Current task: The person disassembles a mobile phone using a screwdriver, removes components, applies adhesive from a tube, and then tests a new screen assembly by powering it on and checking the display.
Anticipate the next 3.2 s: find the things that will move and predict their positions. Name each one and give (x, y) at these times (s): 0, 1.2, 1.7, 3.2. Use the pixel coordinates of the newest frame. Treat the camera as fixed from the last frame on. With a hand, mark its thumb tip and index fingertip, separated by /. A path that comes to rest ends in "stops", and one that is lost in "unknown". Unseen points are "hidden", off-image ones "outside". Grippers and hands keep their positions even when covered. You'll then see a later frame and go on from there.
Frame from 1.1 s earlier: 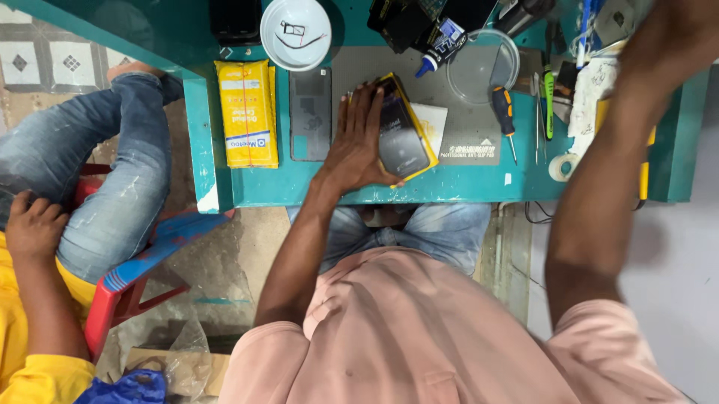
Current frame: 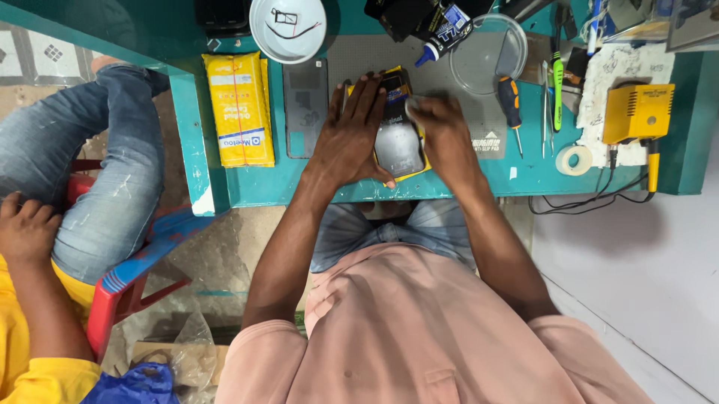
white cleaning cloth: (412, 109) (428, 170) (429, 164) (425, 151)
right hand: (427, 126)/(408, 106) (444, 189)/(420, 158) (444, 178)/(417, 153) (438, 160)/(415, 138)

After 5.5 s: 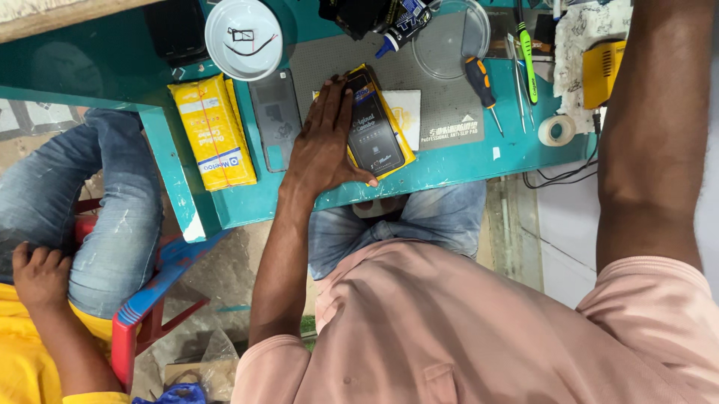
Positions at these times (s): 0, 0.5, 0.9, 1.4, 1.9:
black glue tube with blue cap: (407, 26) (407, 26) (407, 26) (407, 26) (387, 33)

